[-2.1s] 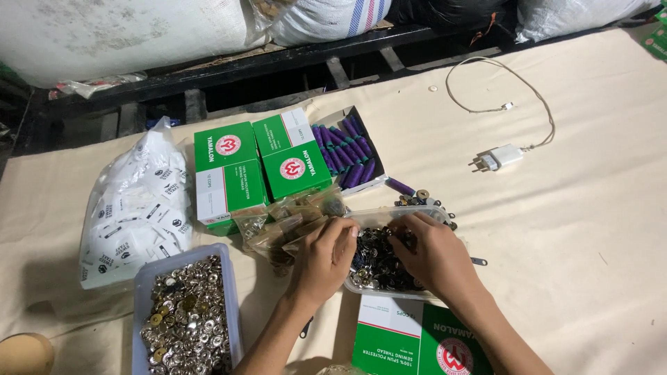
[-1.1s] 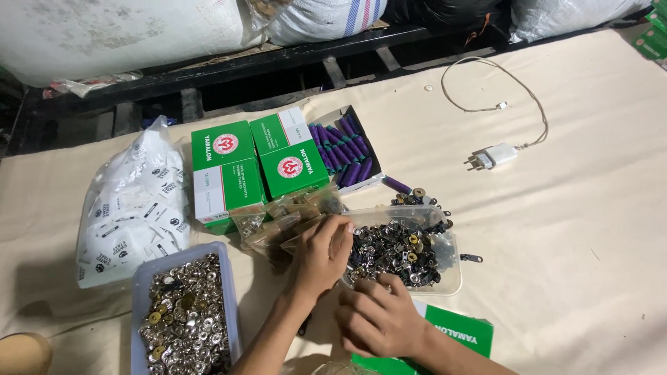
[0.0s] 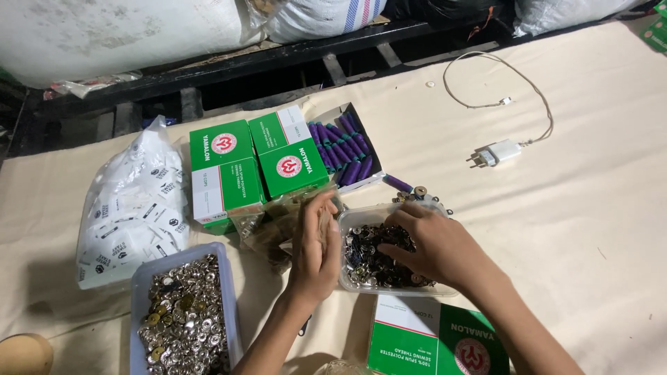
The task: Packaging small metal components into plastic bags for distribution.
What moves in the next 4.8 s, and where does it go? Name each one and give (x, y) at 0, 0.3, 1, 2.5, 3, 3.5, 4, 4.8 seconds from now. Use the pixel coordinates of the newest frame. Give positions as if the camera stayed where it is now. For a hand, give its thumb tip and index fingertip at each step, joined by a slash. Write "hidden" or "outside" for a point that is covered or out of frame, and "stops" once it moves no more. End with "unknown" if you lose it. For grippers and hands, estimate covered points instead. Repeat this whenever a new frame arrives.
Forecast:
left hand: (330, 224)/(333, 192) (323, 216)/(330, 198) (358, 225)/(372, 222) (356, 226)/(363, 226) (358, 236)/(358, 232) (337, 224)/(337, 214) (344, 227)/(343, 218) (354, 237)/(357, 227)
right hand: (386, 246)/(385, 226) (390, 374)/(363, 323) outside unknown

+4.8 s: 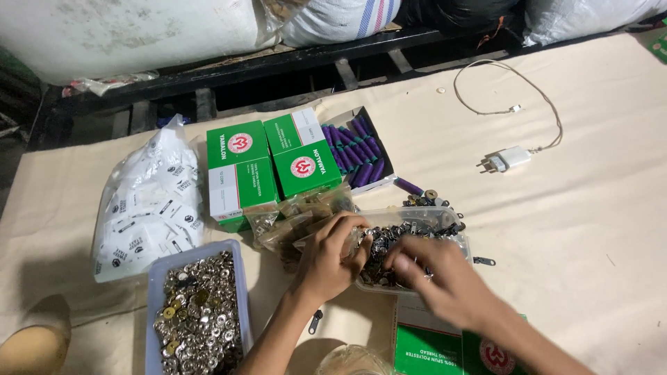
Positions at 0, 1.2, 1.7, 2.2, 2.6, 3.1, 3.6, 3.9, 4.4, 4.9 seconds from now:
small plastic bag with metal parts: (323, 239) (328, 230) (326, 215) (316, 229) (336, 212) (349, 230) (339, 233) (340, 230) (339, 227) (338, 219)
left hand: (366, 238)/(370, 228) (350, 227)/(342, 202) (345, 218)/(356, 224) (273, 218)/(309, 199) (358, 232)/(343, 209) (371, 253)/(351, 229) (361, 248)/(348, 220) (357, 231)/(358, 227) (321, 211)/(356, 235) (339, 218)/(352, 226)
right hand: (396, 259)/(386, 271) (416, 238)/(405, 222) (414, 257)/(404, 230) (414, 240)/(406, 232) (405, 269)/(398, 237) (389, 281)/(386, 259) (392, 272)/(384, 258) (399, 247)/(395, 252) (408, 235)/(406, 233) (391, 271)/(394, 228)

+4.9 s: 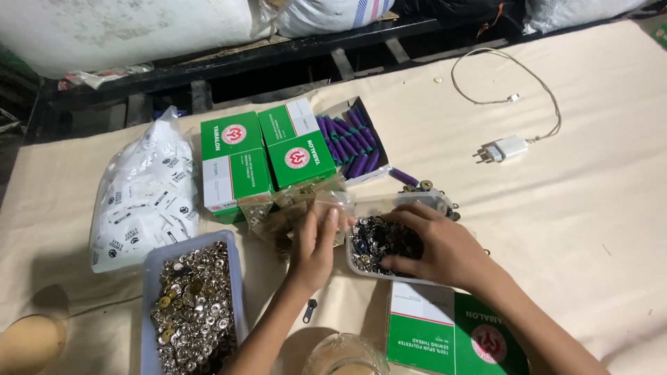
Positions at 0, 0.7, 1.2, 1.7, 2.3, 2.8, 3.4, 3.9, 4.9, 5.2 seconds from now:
small plastic bag with metal parts: (331, 211) (330, 226) (337, 228) (340, 226) (331, 229) (332, 229) (327, 230) (323, 219) (314, 234) (314, 234)
left hand: (332, 210)/(345, 218) (348, 223)/(354, 214) (368, 237)/(358, 222) (362, 235)/(360, 224) (361, 232)/(362, 220) (364, 234)/(362, 216) (358, 227)/(363, 214) (339, 215)/(348, 207) (379, 257)/(389, 237) (394, 274)/(387, 248)
right hand: (384, 263)/(388, 220) (398, 227)/(393, 214) (410, 218)/(399, 207) (427, 222)/(402, 200) (418, 257)/(410, 245) (418, 213)/(402, 214) (423, 236)/(417, 232) (418, 226)/(391, 213) (407, 282)/(403, 226) (423, 235)/(411, 229)

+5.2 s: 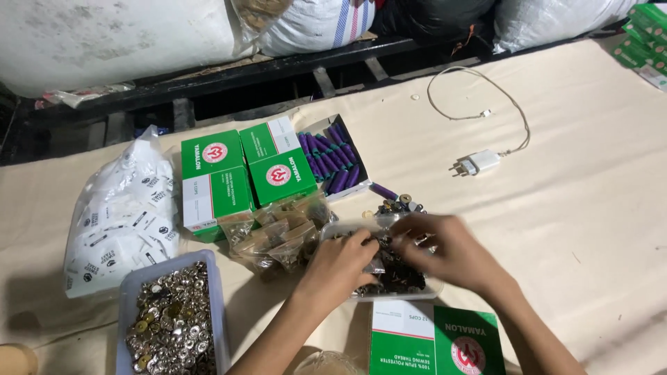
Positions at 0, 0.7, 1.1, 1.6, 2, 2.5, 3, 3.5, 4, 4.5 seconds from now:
clear plastic tub of dark metal parts: (379, 259) (359, 264) (332, 275) (330, 282) (329, 286) (323, 279) (330, 282) stops
small plastic bag with metal parts: (295, 248) (309, 247) (311, 238) (299, 244) (300, 246) (300, 248) (299, 248) (312, 248) (322, 264) (317, 260)
pile of loose zipper pulls and buttons: (402, 208) (402, 208) (402, 208) (406, 229) (394, 231) stops
left hand: (375, 285)/(368, 259) (357, 252)/(352, 244) (337, 243)/(331, 219) (321, 240)/(330, 226) (336, 249)/(344, 230) (364, 289)/(383, 262) (337, 248)/(347, 243) (335, 254)/(327, 236) (314, 231)/(308, 207) (355, 273)/(354, 238)
right hand: (400, 246)/(390, 239) (395, 243)/(394, 231) (343, 234)/(340, 219) (391, 232)/(401, 195) (394, 231)/(383, 216) (395, 240)/(389, 234) (390, 258)/(381, 226) (395, 243)/(393, 226) (400, 240)/(396, 228) (382, 258)/(380, 251)

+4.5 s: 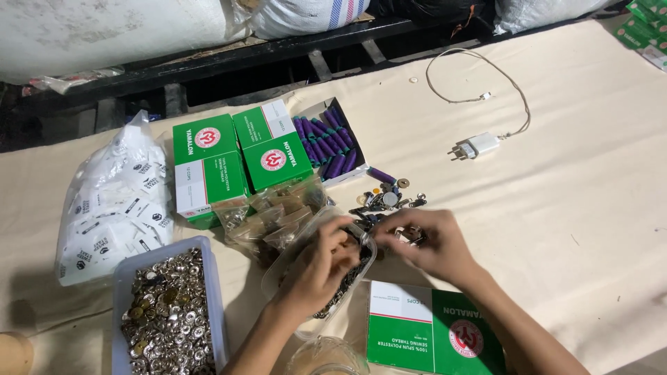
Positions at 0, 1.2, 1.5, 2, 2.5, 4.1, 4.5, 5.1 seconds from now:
small plastic bag with metal parts: (313, 246) (307, 235) (304, 236) (302, 234) (315, 253) (272, 243) stops
pile of loose zipper pulls and buttons: (390, 214) (399, 228) (394, 228) (391, 229) (393, 229) (375, 240) stops
left hand: (350, 257)/(350, 223) (343, 235)/(325, 213) (335, 255)/(327, 205) (347, 239)/(331, 226) (317, 231)/(313, 224) (332, 243)/(326, 248) (347, 259)/(352, 232) (358, 293)/(365, 249)
right hand: (377, 241)/(375, 234) (441, 232)/(438, 227) (411, 229)/(399, 223) (407, 257)/(406, 242) (399, 232)/(396, 225) outside unknown

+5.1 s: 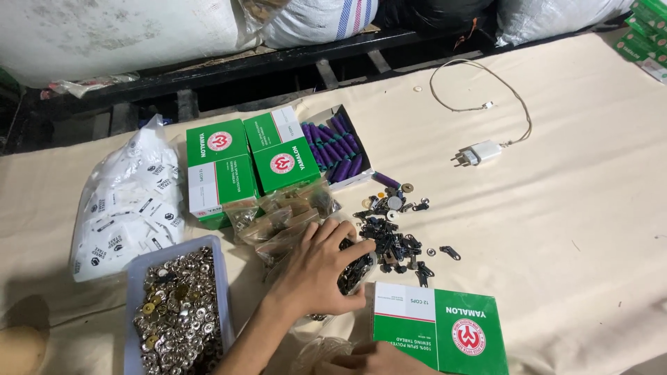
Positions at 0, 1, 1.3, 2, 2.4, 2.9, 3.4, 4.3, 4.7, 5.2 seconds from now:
small empty clear plastic bag: hidden (357, 248) (350, 238) (318, 243) (321, 251) (321, 255) (363, 245) (370, 272) (374, 249) (371, 256)
left hand: (365, 293)/(372, 251) (360, 252)/(348, 260) (345, 239)/(338, 255) (328, 230)/(337, 227) (340, 243)/(343, 242) (342, 245)/(344, 247) (354, 251)/(350, 240) (362, 256)/(356, 217) (361, 274)/(365, 224) (380, 281)/(371, 235)
right hand: outside/(319, 371) (367, 237)/(371, 220) (380, 217)/(371, 210) outside/(367, 370) outside/(333, 361) outside/(309, 333) (376, 244)/(376, 216) (369, 259)/(369, 255) (390, 245)/(400, 215) (394, 247)/(410, 233)

